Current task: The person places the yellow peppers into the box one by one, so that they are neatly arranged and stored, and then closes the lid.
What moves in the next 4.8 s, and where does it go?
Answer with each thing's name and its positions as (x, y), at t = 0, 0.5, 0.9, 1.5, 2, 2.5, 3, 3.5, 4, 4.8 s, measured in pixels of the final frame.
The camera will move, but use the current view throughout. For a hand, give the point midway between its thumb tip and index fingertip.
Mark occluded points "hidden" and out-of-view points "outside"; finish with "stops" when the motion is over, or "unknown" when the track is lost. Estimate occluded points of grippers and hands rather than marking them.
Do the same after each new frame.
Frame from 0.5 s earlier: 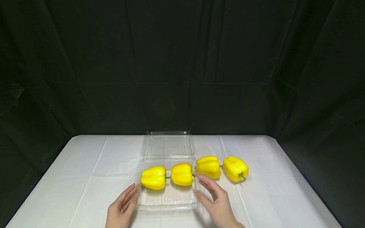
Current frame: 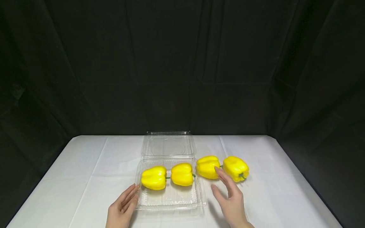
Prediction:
right hand: (219, 174) (232, 171) (242, 169) (244, 167) (243, 164) (243, 166) (244, 166) (245, 165) stops

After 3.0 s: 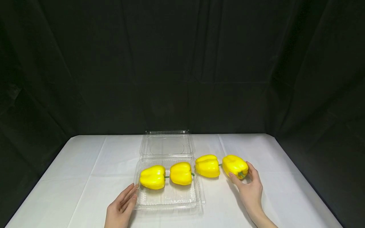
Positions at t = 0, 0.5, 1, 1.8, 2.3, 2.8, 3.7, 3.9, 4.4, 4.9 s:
yellow bell pepper: (235, 167) (236, 167) (238, 165) (237, 164) (235, 165) (233, 166) (223, 172) (219, 175) (210, 181) (201, 185)
right hand: (243, 164) (244, 164) (245, 163) (246, 164) (244, 165) (242, 165) (233, 172) (231, 174) (222, 177) (215, 182)

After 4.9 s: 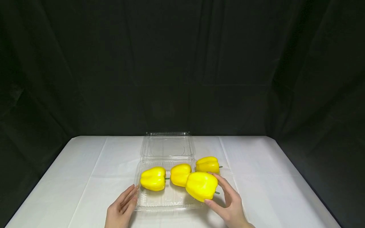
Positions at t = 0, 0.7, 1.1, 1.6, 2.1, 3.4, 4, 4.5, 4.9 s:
yellow bell pepper: (201, 187) (195, 189) (190, 191) (187, 190) (178, 192) (155, 194) (153, 194) stops
right hand: (215, 184) (209, 186) (205, 187) (202, 186) (193, 186) (170, 188) (168, 185) stops

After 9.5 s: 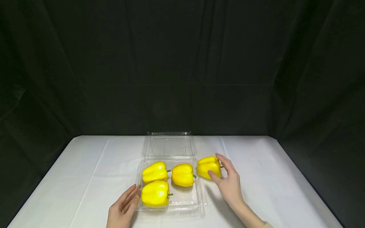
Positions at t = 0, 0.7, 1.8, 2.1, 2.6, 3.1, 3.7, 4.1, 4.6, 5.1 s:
yellow bell pepper: (209, 168) (209, 168) (209, 168) (210, 168) (211, 167) (214, 167) (216, 167) (217, 166) (215, 167) (208, 172)
right hand: (218, 160) (218, 160) (217, 162) (218, 162) (220, 162) (223, 162) (225, 162) (226, 161) (224, 163) (218, 167)

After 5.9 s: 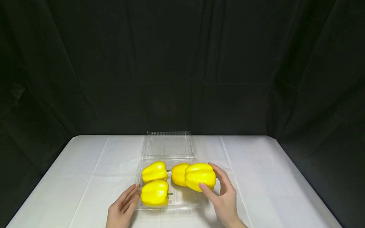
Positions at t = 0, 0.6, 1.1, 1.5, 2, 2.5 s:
yellow bell pepper: (200, 177) (192, 186) (187, 189) (187, 189) (185, 191) (185, 192)
right hand: (210, 171) (203, 178) (198, 180) (197, 180) (194, 185) (195, 186)

